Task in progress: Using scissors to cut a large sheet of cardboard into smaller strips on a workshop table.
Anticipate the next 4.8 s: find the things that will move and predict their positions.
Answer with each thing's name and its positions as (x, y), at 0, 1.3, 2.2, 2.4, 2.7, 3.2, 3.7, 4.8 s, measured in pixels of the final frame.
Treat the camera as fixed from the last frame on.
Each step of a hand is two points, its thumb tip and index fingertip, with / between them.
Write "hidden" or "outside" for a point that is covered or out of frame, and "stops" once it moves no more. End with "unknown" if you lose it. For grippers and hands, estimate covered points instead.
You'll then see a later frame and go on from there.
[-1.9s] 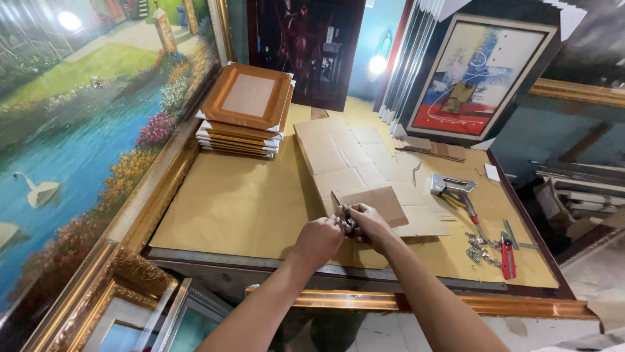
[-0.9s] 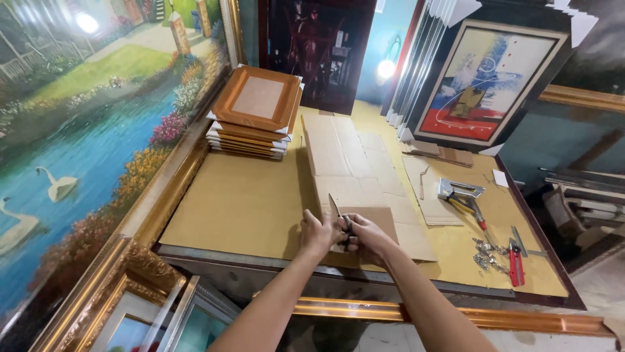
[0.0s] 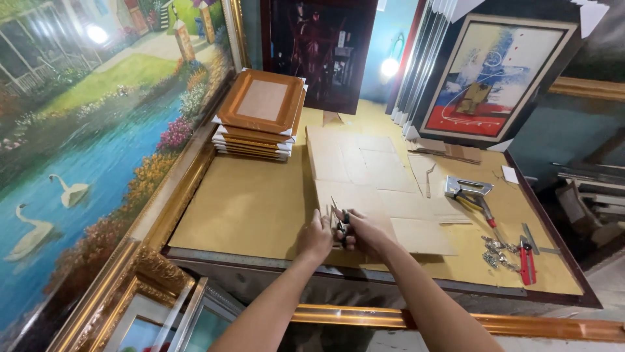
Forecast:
black-handled scissors: (339, 219) (336, 209) (338, 207) (337, 213) (336, 219) (337, 218) (335, 212) (332, 195)
large cardboard sheet: (369, 191) (367, 190) (366, 191) (365, 195) (365, 200) (377, 209) (377, 206) (377, 198)
left hand: (325, 216)/(317, 210) (326, 218)/(319, 208) (328, 221)/(319, 210) (336, 231)/(317, 205) (344, 262)/(321, 220) (335, 251)/(323, 223) (334, 249)/(330, 218) (332, 243)/(331, 218)
right hand: (335, 208)/(336, 214) (330, 200)/(333, 212) (334, 200)/(334, 210) (337, 208)/(333, 217) (330, 211)/(333, 223) (327, 208)/(331, 218) (328, 203)/(335, 215) (329, 192)/(340, 199)

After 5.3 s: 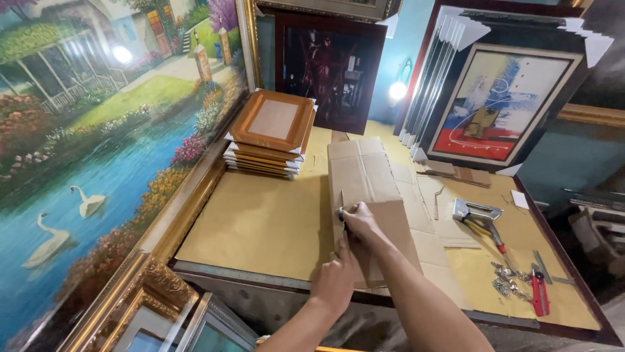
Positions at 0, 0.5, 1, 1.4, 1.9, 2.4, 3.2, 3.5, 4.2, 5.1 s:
black-handled scissors: (342, 211) (338, 226) (339, 243) (338, 265) (339, 260) (342, 252) (345, 265) (350, 264) (352, 242) (355, 237)
large cardboard sheet: (386, 217) (376, 226) (382, 244) (385, 265) (381, 254) (378, 254) (398, 275) (396, 274) (402, 264) (402, 261)
left hand: (342, 267)/(341, 239) (347, 258)/(321, 235) (348, 258)/(324, 255) (317, 240)/(314, 250) (321, 243)/(327, 255) (323, 244)/(330, 255) (361, 300)/(336, 246) (344, 282)/(335, 248) (346, 258)/(342, 242) (354, 260)/(345, 242)
right hand: (339, 210)/(350, 214) (336, 220)/(347, 227) (341, 242)/(348, 250) (335, 261)/(337, 269) (339, 258)/(349, 257) (344, 249)/(352, 248) (340, 266)/(350, 267) (350, 257)/(355, 258) (354, 240)/(358, 243) (352, 234)/(361, 237)

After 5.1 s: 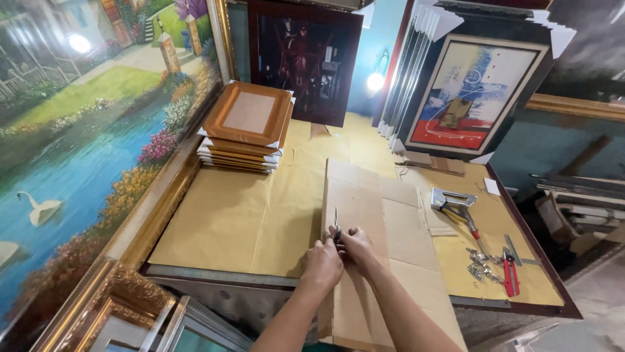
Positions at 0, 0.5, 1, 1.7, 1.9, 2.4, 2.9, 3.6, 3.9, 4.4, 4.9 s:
black-handled scissors: (336, 231) (334, 236) (333, 226) (332, 217) (331, 211) (332, 204) (328, 205) (329, 194) (327, 186) (322, 180) (323, 172)
large cardboard sheet: (383, 252) (379, 257) (374, 253) (372, 247) (370, 245) (372, 238) (368, 239) (369, 237) (368, 231) (368, 232) (368, 226)
left hand: (335, 254)/(326, 237) (328, 250)/(320, 228) (330, 251)/(319, 226) (331, 242)/(315, 214) (327, 239)/(315, 212) (332, 239)/(317, 211) (330, 226)/(312, 207) (330, 230)/(315, 207) (329, 223)/(312, 206) (330, 228)/(313, 210) (329, 229)/(314, 206)
right hand: (333, 227)/(342, 231) (330, 230)/(342, 232) (329, 218)/(342, 224) (326, 203)/(337, 216) (327, 200)/(338, 211) (326, 191)/(338, 203) (322, 192)/(334, 203) (323, 186)/(340, 194) (321, 175)/(329, 183) (314, 171)/(329, 181) (315, 163)/(331, 169)

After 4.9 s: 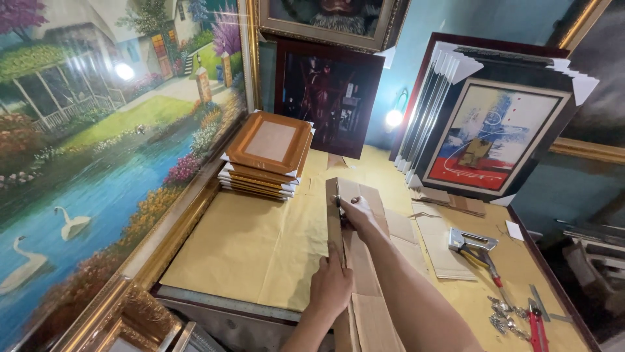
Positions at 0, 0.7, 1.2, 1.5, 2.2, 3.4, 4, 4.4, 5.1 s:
black-handled scissors: (341, 206) (340, 204) (339, 204) (343, 201) (432, 295) (433, 273) (397, 285) (395, 289) (389, 287)
large cardboard sheet: (385, 266) (379, 266) (374, 260) (378, 261) (392, 308) stops
long brown cardboard panel: hidden hidden hidden hidden (422, 307) (361, 197) (359, 225) (364, 225) (318, 255)
left hand: (344, 266)/(330, 241) (345, 269)/(330, 240) (342, 270)/(327, 241) (344, 275)/(328, 240) (393, 307)/(385, 295) (344, 231)/(341, 227) (352, 255)/(350, 259) (376, 272)/(378, 277) (350, 270)/(347, 274)
right hand: (333, 196)/(349, 203) (339, 205)/(348, 207) (334, 198)/(350, 199) (338, 196)/(352, 196) (426, 291)/(432, 290) (444, 268)/(428, 262) (389, 293)/(384, 282) (390, 300)/(386, 288) (386, 294)/(374, 297)

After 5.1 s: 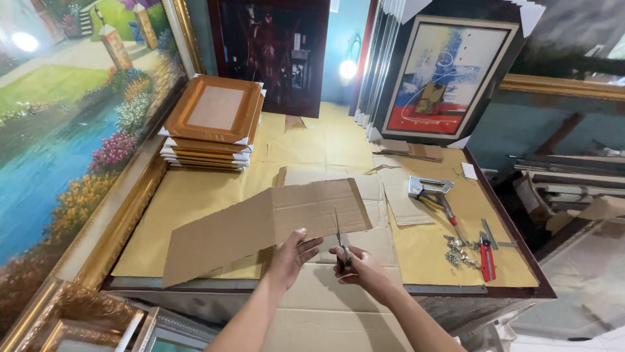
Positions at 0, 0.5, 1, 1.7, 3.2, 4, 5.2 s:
black-handled scissors: (342, 242) (344, 240) (343, 242) (349, 245) (338, 241) (344, 230) (368, 233)
long brown cardboard panel: (271, 221) (272, 216) (271, 214) (279, 222) (276, 219) (262, 215) (298, 223)
left hand: (305, 231)/(303, 235) (305, 225)/(306, 227) (303, 223)/(304, 227) (315, 232)/(312, 237) (291, 223)/(300, 234) (299, 223)/(306, 223) (338, 240)/(340, 248)
right hand: (339, 249)/(329, 254) (342, 241)/(332, 249) (338, 246)/(332, 253) (344, 245)/(340, 250) (342, 234)/(327, 250) (347, 229)/(335, 242) (367, 228)/(358, 232)

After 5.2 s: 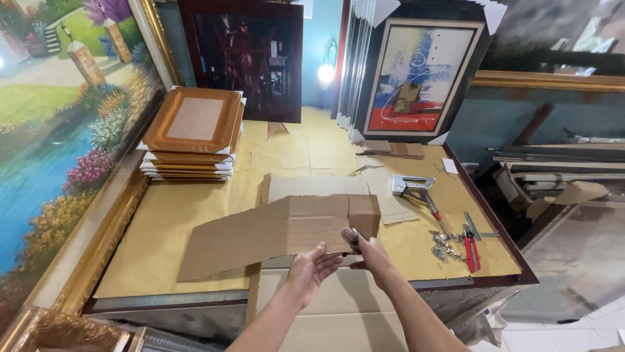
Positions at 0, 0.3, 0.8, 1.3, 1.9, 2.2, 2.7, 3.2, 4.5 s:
black-handled scissors: (353, 235) (349, 243) (350, 247) (355, 236) (353, 232) (358, 229) (318, 251) (321, 247) (322, 243)
long brown cardboard panel: (283, 230) (280, 235) (280, 236) (281, 240) (270, 236) (278, 225) (245, 220) (251, 221) (250, 224)
left hand: (324, 244)/(327, 251) (322, 246)/(326, 253) (323, 252)/(326, 259) (330, 254)/(336, 260) (329, 253)/(331, 256) (312, 234)/(312, 233) (301, 234)/(300, 238) (301, 230)/(301, 234) (307, 235)/(308, 238)
right hand: (351, 230)/(343, 235) (344, 237)/(347, 240) (341, 242)/(348, 248) (350, 233)/(348, 236) (346, 233)/(347, 234) (348, 231)/(355, 227) (316, 260)/(309, 259) (322, 254)/(312, 252) (316, 249)/(315, 250)

